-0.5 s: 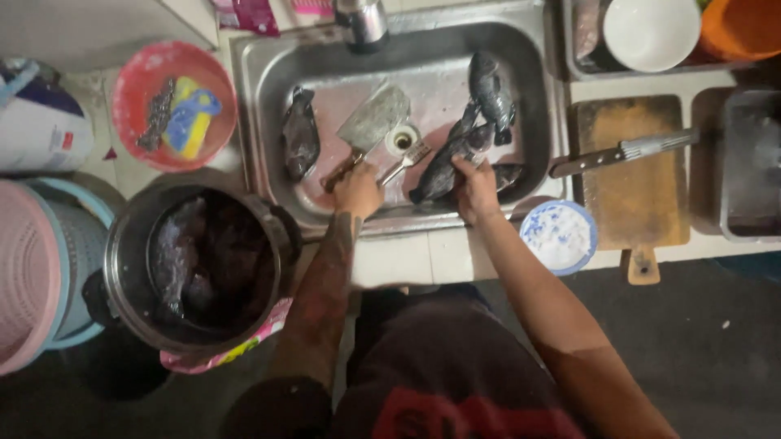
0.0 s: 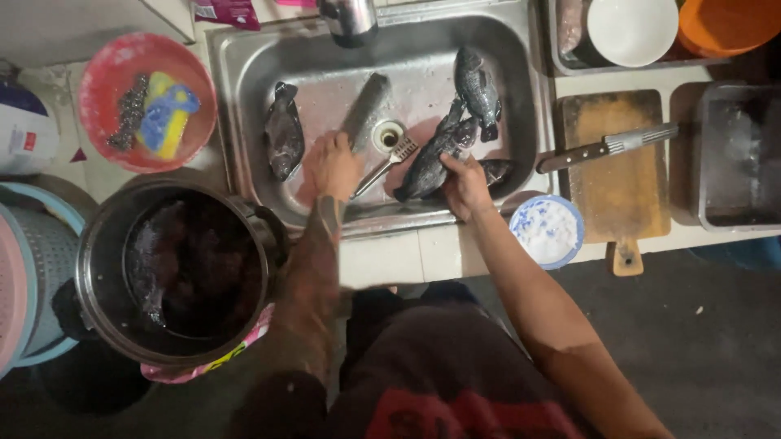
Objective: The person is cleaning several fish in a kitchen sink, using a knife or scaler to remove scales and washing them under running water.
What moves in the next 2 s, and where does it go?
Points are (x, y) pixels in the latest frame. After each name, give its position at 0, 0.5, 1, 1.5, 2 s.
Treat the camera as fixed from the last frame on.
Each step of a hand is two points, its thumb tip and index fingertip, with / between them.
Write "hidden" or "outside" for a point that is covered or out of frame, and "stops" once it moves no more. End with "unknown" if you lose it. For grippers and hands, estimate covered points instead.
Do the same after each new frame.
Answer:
steel cleaver: (361, 116) (434, 107) (434, 102) (407, 138) (414, 143)
dark whole fish: (436, 161) (458, 111) (458, 107) (448, 101) (456, 105)
left hand: (351, 156)/(343, 141) (415, 159)/(400, 144) (414, 154)/(400, 140) (383, 194)/(370, 182) (388, 201)/(377, 190)
right hand: (437, 147)/(442, 138) (442, 114)/(448, 106) (444, 112)/(451, 102) (446, 104)/(454, 96) (479, 74)/(453, 82)

